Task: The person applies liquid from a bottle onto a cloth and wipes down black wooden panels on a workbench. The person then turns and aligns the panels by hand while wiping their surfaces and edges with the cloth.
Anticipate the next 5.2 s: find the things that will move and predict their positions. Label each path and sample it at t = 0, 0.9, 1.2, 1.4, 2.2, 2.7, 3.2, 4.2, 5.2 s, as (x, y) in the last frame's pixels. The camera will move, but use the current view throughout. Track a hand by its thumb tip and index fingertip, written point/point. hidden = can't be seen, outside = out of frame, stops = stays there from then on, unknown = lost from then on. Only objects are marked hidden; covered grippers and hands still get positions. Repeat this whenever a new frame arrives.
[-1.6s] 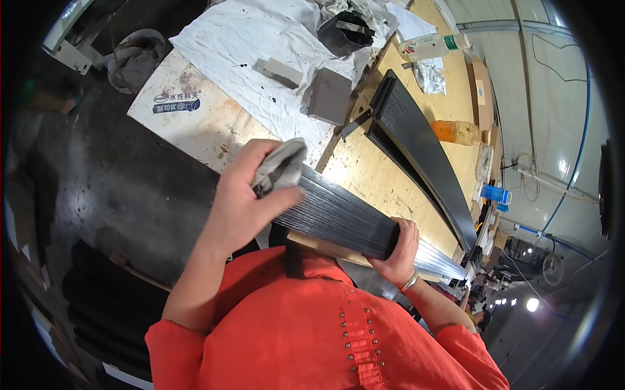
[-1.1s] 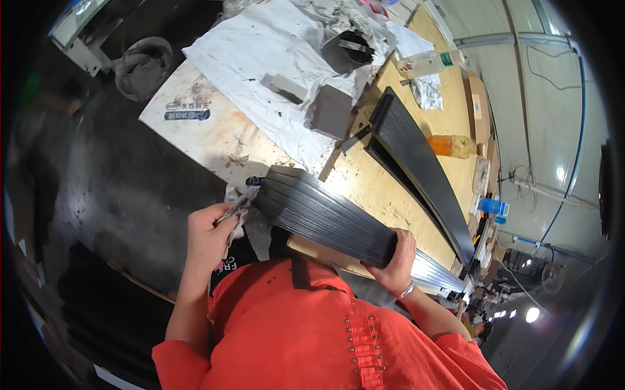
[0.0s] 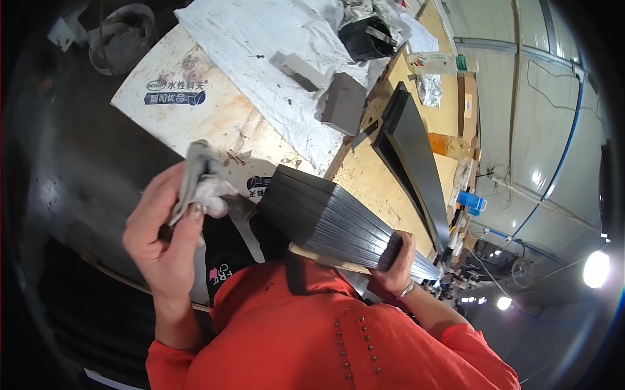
stained white cloth: (202, 183) (385, 240) (222, 248) (332, 225) (377, 220) (418, 245) (446, 262) (424, 257) (422, 255)
bundle of black wooden panels: (371, 244) (375, 242) (374, 243) (375, 243) (380, 245) (419, 264) (397, 255) stops
left hand: (195, 212)/(191, 168) (380, 267)/(387, 257) (239, 255)/(239, 226) (319, 246)/(328, 223) (368, 246)/(381, 232) (424, 231)/(429, 229) (360, 262)/(398, 223) (367, 256)/(394, 227) (401, 243)/(401, 239)
right hand: (371, 263)/(394, 232) (377, 261)/(398, 240) (376, 262)/(398, 240) (377, 262)/(399, 240) (376, 260)/(397, 240) (402, 265)/(428, 232) (435, 267)/(439, 264) (414, 257)/(419, 251) (412, 254)/(418, 250)

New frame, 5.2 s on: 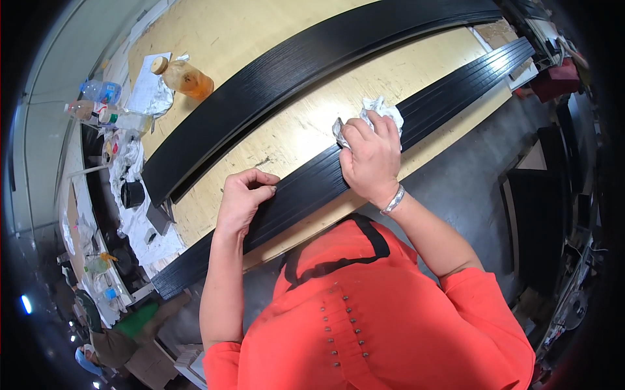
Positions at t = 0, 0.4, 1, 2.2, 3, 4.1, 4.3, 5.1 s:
stained white cloth: (375, 115) (372, 117) (296, 111) (325, 111) (287, 122) (311, 128) (344, 83) (306, 135)
bundle of black wooden panels: (327, 175) (326, 177) (337, 170) (343, 167) (338, 169) (340, 168) (339, 166) (342, 172)
left hand: (273, 190)/(277, 181) (271, 193)/(276, 182) (272, 188)/(279, 181) (270, 103)/(269, 102) (237, 99)/(235, 98) (311, 94)/(307, 96) (316, 59)/(311, 69) (191, 117)/(184, 109)
right hand: (346, 147)/(345, 131) (344, 147)/(344, 133) (305, 86)/(303, 82) (356, 135)/(363, 130) (354, 133)/(363, 131) (355, 133)/(364, 132) (357, 131)/(366, 129) (361, 135)/(369, 133)

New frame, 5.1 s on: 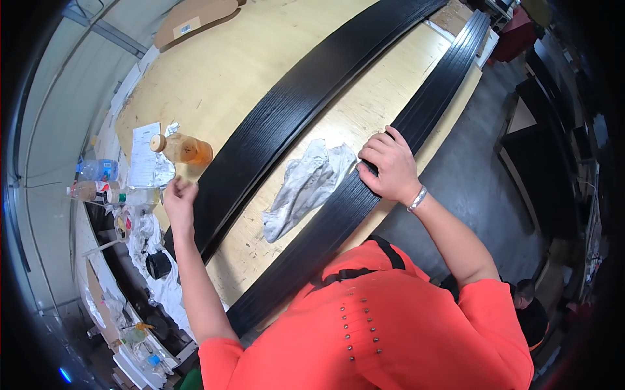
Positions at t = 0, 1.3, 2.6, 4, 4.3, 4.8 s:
stained white cloth: (307, 185) (307, 185) (307, 185) (312, 180) (314, 170) (361, 148)
bundle of black wooden panels: (352, 202) (351, 200) (352, 201) (352, 198) (355, 199) (362, 193)
bottle of amber liquid: (184, 150) (272, 216) (269, 228) (176, 162) stops
left hand: (198, 184)/(188, 177) (274, 238)/(256, 209) (266, 251)/(250, 220) (290, 224)/(284, 213) (300, 178)/(299, 180) (348, 213)/(336, 175)

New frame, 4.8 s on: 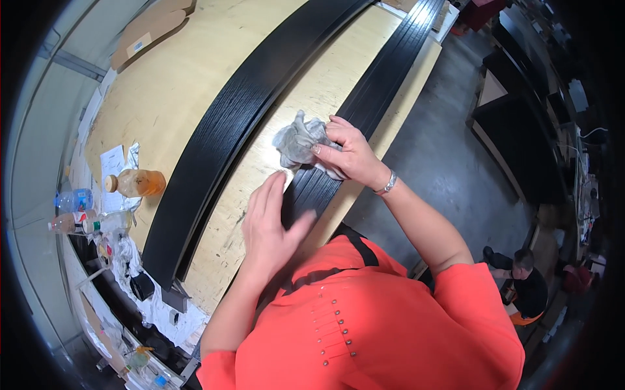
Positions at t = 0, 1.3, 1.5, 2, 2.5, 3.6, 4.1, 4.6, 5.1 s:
stained white cloth: (303, 143) (325, 129) (386, 74) (385, 68) (406, 18) (398, 20) (383, 56) outside outside
bundle of black wooden panels: (314, 190) (306, 185) (321, 167) (328, 150) (329, 133) (360, 90) (368, 82) (365, 89) (398, 40)
left hand: (304, 212)/(284, 175) (296, 244)/(267, 206) (298, 240)/(271, 200) (294, 239)/(267, 201) (281, 263)/(247, 227) (352, 146)/(323, 116) (351, 147)/(325, 118) (352, 155)/(321, 121) (413, 50)/(389, 24)
right hand: (314, 150)/(318, 146) (341, 164)/(328, 141) (376, 122)/(375, 94) (374, 112)/(370, 86) (404, 36)/(398, 23) (408, 47)/(398, 30) (369, 120)/(349, 95) (416, 15)/outside (421, 22)/(408, 8)

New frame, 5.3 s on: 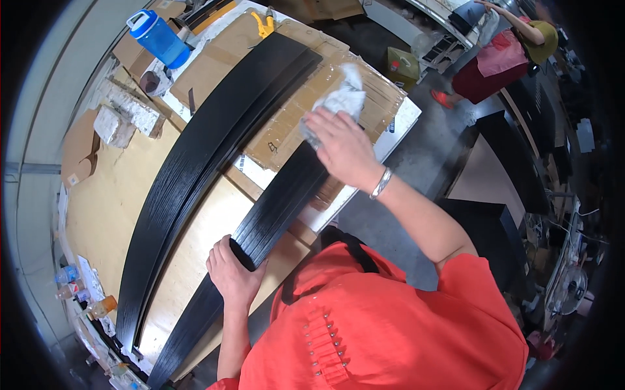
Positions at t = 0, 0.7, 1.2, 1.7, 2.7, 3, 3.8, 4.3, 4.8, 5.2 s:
stained white cloth: (339, 100) (302, 143) (264, 192) (317, 145) (316, 118) (352, 99) (363, 118) (354, 109) (355, 108) (249, 191)
bundle of black wooden panels: (239, 253) (253, 241) (225, 285) (250, 248) (249, 246) (252, 242) (254, 242) (253, 239) (254, 236) (218, 287)
right hand: (315, 155)/(304, 131) (298, 172)/(292, 161) (275, 233)/(253, 217) (307, 207)/(292, 184) (310, 154)/(302, 138) (366, 96)/(357, 103) (388, 111)/(372, 114) (357, 111)/(357, 103) (357, 111)/(358, 101) (267, 226)/(253, 214)

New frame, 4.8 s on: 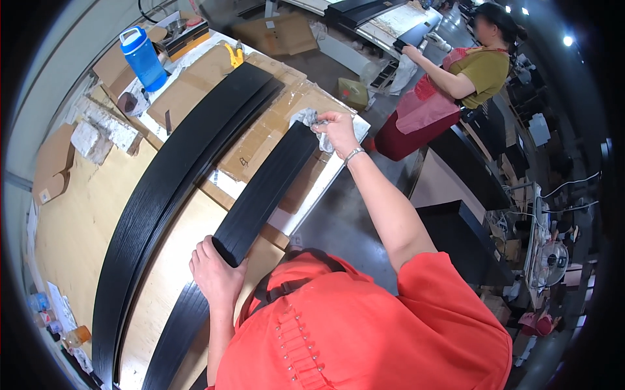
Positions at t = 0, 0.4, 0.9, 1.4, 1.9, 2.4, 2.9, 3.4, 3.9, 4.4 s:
stained white cloth: (312, 126) (227, 196) (279, 159) (275, 150) (296, 131) (307, 127) (310, 124) (308, 138) (309, 143) (304, 132)
bundle of black wooden panels: (230, 244) (199, 298) (207, 289) (206, 293) (231, 248) (258, 203) (255, 210) (254, 212) (252, 214) (252, 208)
left hand: (241, 260)/(211, 238) (243, 258)/(214, 237) (247, 251)/(220, 234) (249, 251)/(226, 234) (241, 263)/(209, 240) (275, 218)/(241, 186) (270, 225)/(239, 192) (268, 231)/(237, 194) (267, 231)/(235, 196) (270, 224)/(235, 191)
right hand: (315, 128)/(315, 120) (244, 228)/(231, 217) (270, 196)/(253, 176) (284, 179)/(266, 159) (313, 129)/(311, 138) (322, 120)/(307, 132) (322, 130)/(301, 130) (323, 143)/(311, 143) (327, 157)/(318, 157) (314, 149)/(304, 146)

